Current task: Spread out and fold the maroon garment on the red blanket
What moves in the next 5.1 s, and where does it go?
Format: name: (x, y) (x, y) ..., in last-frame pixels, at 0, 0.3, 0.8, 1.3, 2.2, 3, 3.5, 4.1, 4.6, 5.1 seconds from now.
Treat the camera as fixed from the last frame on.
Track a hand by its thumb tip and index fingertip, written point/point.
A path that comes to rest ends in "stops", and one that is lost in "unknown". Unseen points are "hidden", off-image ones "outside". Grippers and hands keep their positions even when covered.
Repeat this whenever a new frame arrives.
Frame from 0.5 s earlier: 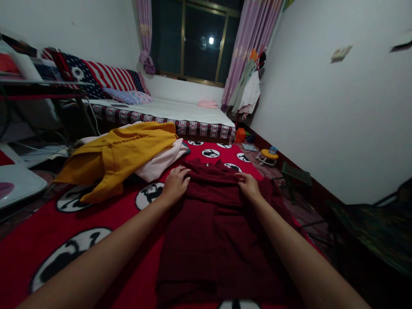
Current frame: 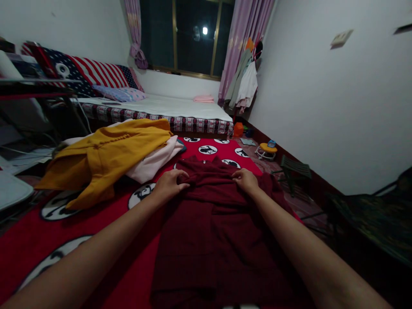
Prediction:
maroon garment: (216, 227) (216, 228) (216, 229) (219, 229) (217, 228) (220, 230) (217, 227) (223, 231) stops
left hand: (188, 185)/(189, 179) (179, 173)/(177, 172) (165, 169)/(163, 167) (182, 187)/(188, 188) (219, 205)/(223, 198) (220, 211)/(225, 213) (209, 194)/(215, 188) (167, 213)/(169, 197) (151, 194)/(146, 194) (132, 184)/(133, 187)
right hand: (234, 179)/(232, 177) (238, 161)/(235, 159) (224, 194)/(226, 187) (227, 189)/(223, 188) (225, 176)/(223, 173) (228, 168)/(227, 168) (215, 177)/(214, 167) (189, 213)/(188, 193) (191, 205)/(190, 198) (182, 208)/(184, 191)

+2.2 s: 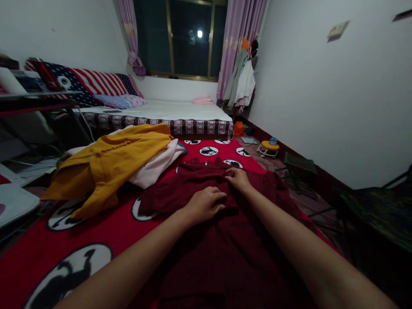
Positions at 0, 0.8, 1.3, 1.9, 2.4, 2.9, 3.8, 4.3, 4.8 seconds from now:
maroon garment: (222, 230) (225, 232) (222, 229) (228, 233) (232, 228) (230, 231) (232, 230) (230, 233) (229, 229)
left hand: (222, 207)/(227, 200) (223, 213)/(229, 215) (212, 196)/(217, 190) (171, 217)/(172, 201) (154, 199)/(149, 199) (134, 190)/(136, 193) (206, 208)/(203, 199) (191, 203)/(197, 203) (190, 214)/(194, 215)
right hand: (227, 177)/(225, 174) (230, 169)/(228, 169) (217, 179)/(215, 168) (193, 217)/(191, 196) (195, 209)/(193, 201) (186, 212)/(186, 194) (212, 190)/(223, 173) (232, 184)/(230, 183) (202, 176)/(202, 176)

